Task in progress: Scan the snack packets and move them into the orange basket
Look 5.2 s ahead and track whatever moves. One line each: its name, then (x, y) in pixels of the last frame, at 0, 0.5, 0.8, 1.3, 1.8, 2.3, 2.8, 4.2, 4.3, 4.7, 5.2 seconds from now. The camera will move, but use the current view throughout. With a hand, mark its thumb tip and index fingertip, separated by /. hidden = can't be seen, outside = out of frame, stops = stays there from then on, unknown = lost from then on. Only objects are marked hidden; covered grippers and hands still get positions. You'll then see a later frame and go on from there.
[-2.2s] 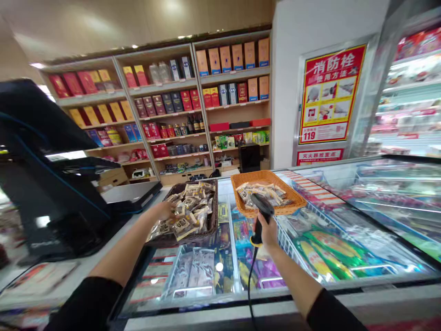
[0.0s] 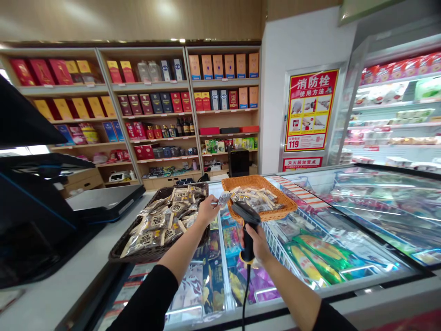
black handheld barcode scanner: (247, 221) (271, 213) (269, 214) (263, 214) (256, 218) (254, 218) (255, 219) (252, 218) (252, 218) (251, 219) (243, 221)
clear and beige snack packet: (223, 200) (233, 190) hidden hidden hidden hidden hidden hidden hidden hidden hidden
clear and beige snack packet: hidden hidden hidden hidden hidden hidden hidden (187, 209) (194, 211) (197, 208) (212, 195)
left hand: (220, 205)/(218, 204) (228, 195)/(235, 198) (232, 199)/(238, 201) (207, 200)/(210, 197) (196, 225)/(194, 214) (201, 216)/(199, 213) (195, 214)/(191, 213) (190, 203)/(181, 200) (195, 209)/(186, 204) (197, 207)/(195, 207) (217, 197)/(210, 199)
right hand: (245, 224)/(242, 227) (268, 213)/(264, 215) (267, 213)/(264, 218) (260, 215)/(258, 221) (252, 220)/(251, 225) (252, 220)/(251, 225) (250, 220)/(250, 225) (249, 219)/(247, 230) (248, 219)/(246, 230) (248, 220)/(247, 225) (239, 226)/(242, 236)

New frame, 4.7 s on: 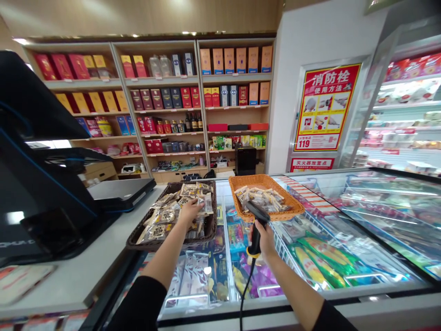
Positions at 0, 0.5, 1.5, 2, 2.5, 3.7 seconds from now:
black handheld barcode scanner: (258, 218) (249, 220) (271, 211) (269, 212) (264, 216) (262, 216)
clear and beige snack packet: (205, 204) (219, 193) (244, 192) hidden hidden hidden
left hand: (205, 202)/(203, 202) (224, 195)/(218, 196) (240, 195)/(240, 190) (219, 198)/(218, 196) (208, 209)/(206, 210) (214, 202)/(208, 211)
right hand: (255, 219)/(253, 224) (246, 225)/(248, 234) (268, 212)/(265, 216) (265, 212)/(262, 218) (261, 216)/(259, 219) (258, 217)/(256, 227)

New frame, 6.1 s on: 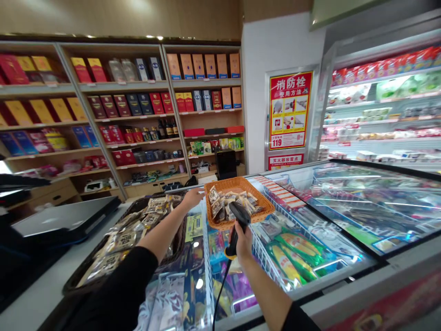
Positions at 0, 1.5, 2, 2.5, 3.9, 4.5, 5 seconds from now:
black handheld barcode scanner: (239, 221) (217, 238) (217, 233) (218, 234) (228, 227) (219, 232) (208, 239)
clear and beige snack packet: hidden (165, 225) (188, 210) (189, 211) (212, 200) hidden hidden
left hand: (206, 192)/(205, 191) (172, 231)/(167, 218) (195, 207)/(196, 207) (194, 207)/(195, 209) (171, 241)/(165, 235) (179, 202)/(180, 203) (178, 205)/(178, 202)
right hand: (235, 220)/(234, 226) (212, 241)/(212, 245) (215, 239)/(219, 250) (214, 240)/(218, 249) (224, 231)/(224, 243) (214, 242)/(218, 253) (205, 249)/(208, 254)

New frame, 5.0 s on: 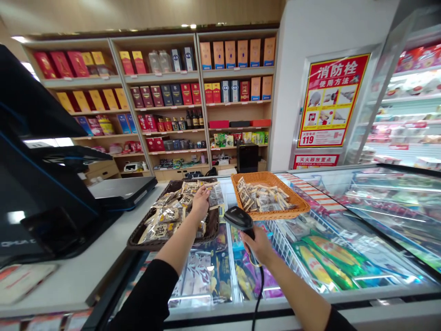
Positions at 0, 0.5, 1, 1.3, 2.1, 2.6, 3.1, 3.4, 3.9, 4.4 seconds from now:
black handheld barcode scanner: (240, 223) (250, 221) (279, 209) (275, 210) (264, 217) (263, 216) (262, 216) (254, 218) (250, 220) (271, 211)
clear and beige snack packet: (214, 194) (220, 205) (247, 183) (248, 188) (243, 192) (243, 192) hidden hidden hidden hidden
clear and beige snack packet: hidden hidden hidden hidden (200, 215) (206, 194) (207, 190) (221, 194) (224, 196) (232, 194)
left hand: (210, 189)/(209, 186) (217, 197)/(216, 197) (249, 191)/(247, 188) (243, 189)/(242, 189) (204, 216)/(199, 215) (204, 198)/(202, 200) (211, 193)/(207, 191) (226, 192)/(224, 191) (227, 197)/(226, 197) (234, 195)/(232, 190)
right hand: (239, 232)/(240, 237) (247, 227)/(247, 236) (275, 210)/(271, 213) (271, 211)/(266, 217) (261, 218)/(260, 223) (260, 218)/(259, 227) (258, 219)/(257, 231) (252, 222)/(254, 236) (248, 227)/(252, 238) (268, 213)/(265, 217)

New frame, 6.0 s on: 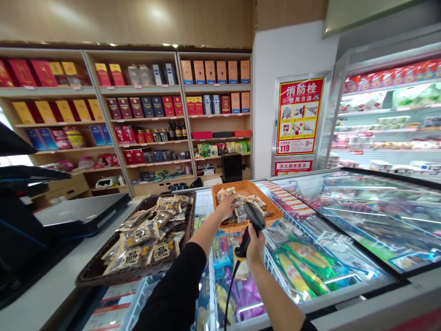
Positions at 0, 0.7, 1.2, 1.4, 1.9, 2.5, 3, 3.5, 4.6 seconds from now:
black handheld barcode scanner: (253, 222) (229, 238) (230, 238) (229, 235) (229, 233) (231, 234) (238, 229) hidden (228, 241)
clear and beige snack packet: hidden (159, 220) (178, 209) (193, 209) (202, 208) (206, 210) (207, 212) (233, 206) hidden
left hand: (236, 205)/(238, 193) (162, 231)/(164, 220) (177, 203)/(182, 203) (197, 205)/(198, 206) (202, 214)/(204, 208) (202, 215)/(202, 215) (202, 216)/(205, 215) (227, 207)/(239, 200) (151, 261)/(157, 240)
right hand: (250, 223)/(247, 225) (224, 240)/(223, 242) (226, 240)/(225, 243) (225, 240)/(226, 247) (225, 240)/(228, 252) (228, 239)/(226, 243) (234, 234)/(233, 240) unknown

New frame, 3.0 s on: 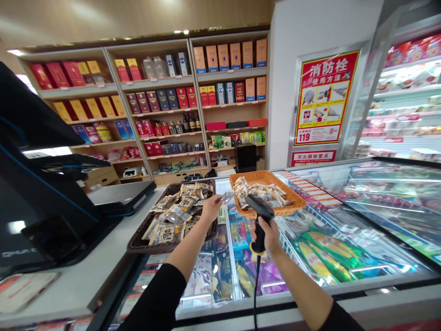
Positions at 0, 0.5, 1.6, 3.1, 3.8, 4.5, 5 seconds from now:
black handheld barcode scanner: (260, 212) hidden (250, 223) (247, 217) (264, 209) (285, 206) (281, 206)
clear and beige snack packet: (227, 198) (252, 193) hidden hidden hidden hidden hidden
clear and beige snack packet: hidden hidden (178, 218) (222, 192) (224, 189) (259, 186) hidden
left hand: (222, 201)/(225, 201) (246, 193)/(257, 188) (181, 237)/(184, 220) (220, 188)/(222, 187) (225, 190)/(225, 185) (259, 188)/(261, 183) (246, 181)/(235, 181)

